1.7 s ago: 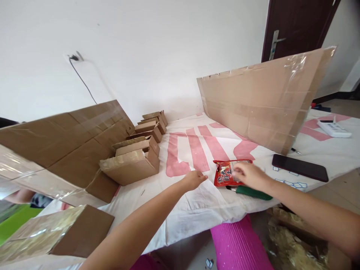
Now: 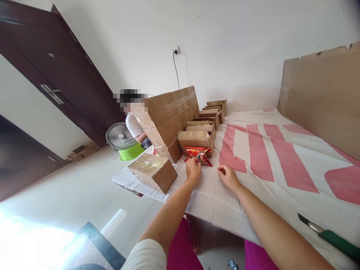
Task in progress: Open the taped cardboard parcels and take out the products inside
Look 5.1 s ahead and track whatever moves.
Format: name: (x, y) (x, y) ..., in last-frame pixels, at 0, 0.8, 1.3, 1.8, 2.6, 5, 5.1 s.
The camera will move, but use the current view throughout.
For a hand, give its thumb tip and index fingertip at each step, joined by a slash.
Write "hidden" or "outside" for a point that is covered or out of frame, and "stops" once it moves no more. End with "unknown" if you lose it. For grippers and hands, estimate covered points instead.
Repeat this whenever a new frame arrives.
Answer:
small taped cardboard parcel: (153, 172) (158, 172) (197, 183) (258, 198) (259, 197) (255, 197) (254, 197)
green utility knife: (335, 240) (335, 240) (335, 240) (335, 240) (260, 165) hidden hidden
left hand: (200, 161)/(198, 159) (154, 163)/(150, 159) (176, 172)/(168, 168) (229, 195)/(224, 176) (231, 202)/(231, 188) (223, 188)/(225, 179) (223, 189)/(225, 181)
right hand: (219, 172)/(218, 170) (218, 173)/(217, 172) (220, 165)/(219, 170) (295, 187)/(296, 191) (272, 171)/(260, 161) unknown

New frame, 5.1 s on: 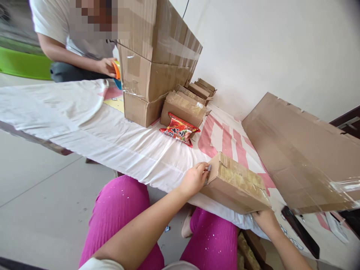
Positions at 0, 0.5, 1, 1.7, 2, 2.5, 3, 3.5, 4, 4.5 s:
green utility knife: hidden hidden (255, 217) (264, 214) stops
small white sticker: (208, 168) (208, 168) (207, 167) (237, 230) (253, 219) hidden hidden hidden hidden hidden
left hand: (207, 172)/(211, 167) (205, 169)/(208, 170) (205, 171)/(208, 168) (234, 232)/(237, 233) (231, 230)/(237, 231) (228, 224)/(237, 228) (217, 180)/(218, 167) (217, 182)/(219, 173) (219, 179)/(216, 181) (218, 178)/(217, 180)
right hand: (251, 205)/(247, 201) (250, 208)/(245, 209) (249, 211)/(246, 210) (243, 226)/(237, 237) (255, 221)/(255, 228) (277, 220)/(280, 220) (264, 204)/(265, 191) (263, 204)/(267, 192) (269, 201)/(271, 195) (259, 190)/(253, 188)

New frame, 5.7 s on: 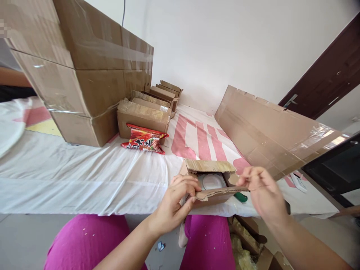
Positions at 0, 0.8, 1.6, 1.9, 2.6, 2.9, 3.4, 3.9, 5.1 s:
small taped cardboard parcel: (211, 184) (215, 191) (213, 190) (214, 190) (214, 190) (214, 190) (214, 189) (212, 184) (213, 186)
left hand: (196, 199)/(196, 201) (195, 199)/(200, 191) (196, 198)/(198, 190) (196, 199)/(197, 191) (195, 198)/(196, 193) (195, 199)/(197, 190) (194, 197)/(192, 185) (194, 196)/(201, 192) (196, 202)/(201, 198)
right hand: (253, 175)/(250, 178) (234, 168)/(232, 164) (222, 172)/(220, 171) (221, 177)/(220, 174) (236, 160)/(232, 161) (225, 181)/(226, 162) (244, 168)/(236, 171) (238, 174)/(230, 163) (215, 188)/(211, 180)

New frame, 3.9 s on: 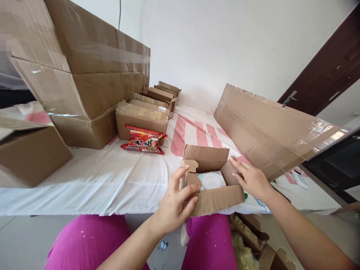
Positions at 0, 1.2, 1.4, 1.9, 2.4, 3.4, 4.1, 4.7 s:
small taped cardboard parcel: (211, 182) (212, 184) (213, 183) (198, 166) (172, 154) stops
pink and white wet wipes pack: (211, 180) (208, 185) (207, 185) (242, 152) (231, 201) (233, 153) (219, 192) (208, 190)
left hand: (192, 195)/(199, 190) (194, 200)/(199, 196) (191, 196)/(196, 193) (175, 171)/(176, 170) (191, 189)/(197, 182) (218, 150)/(213, 147) (189, 196)/(184, 190) (191, 205)/(178, 184)
right hand: (236, 172)/(228, 161) (214, 186)/(210, 179) (214, 186)/(214, 181) (252, 157)/(250, 154) (222, 188)/(222, 187) (228, 152)/(227, 158) (219, 181)/(218, 185) (209, 196)/(206, 188)

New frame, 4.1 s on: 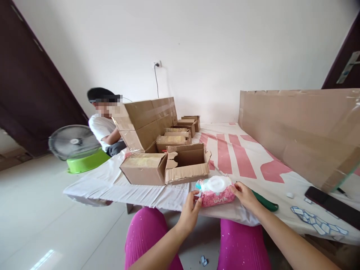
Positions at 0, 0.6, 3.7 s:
small taped cardboard parcel: (187, 164) (187, 164) (187, 149)
pink and white wet wipes pack: (215, 191) (206, 189) hidden
left hand: (200, 197)/(199, 194) (205, 207)/(194, 189) (185, 157)/(180, 153)
right hand: (230, 186)/(234, 192) (221, 200)/(222, 194) (196, 140)/(197, 141)

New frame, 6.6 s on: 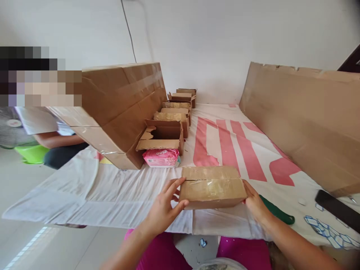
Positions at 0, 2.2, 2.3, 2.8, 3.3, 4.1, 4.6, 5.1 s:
small taped cardboard parcel: (213, 187) (236, 188) stops
green utility knife: (277, 211) (253, 176) (246, 177) (258, 178) (256, 178) (253, 178) (250, 178) (276, 168)
left hand: (186, 199)/(185, 178) (214, 200)/(218, 192) stops
right hand: (241, 181)/(232, 181) (260, 176)/(245, 173) (254, 178)/(241, 174) (265, 180)/(254, 177) unknown

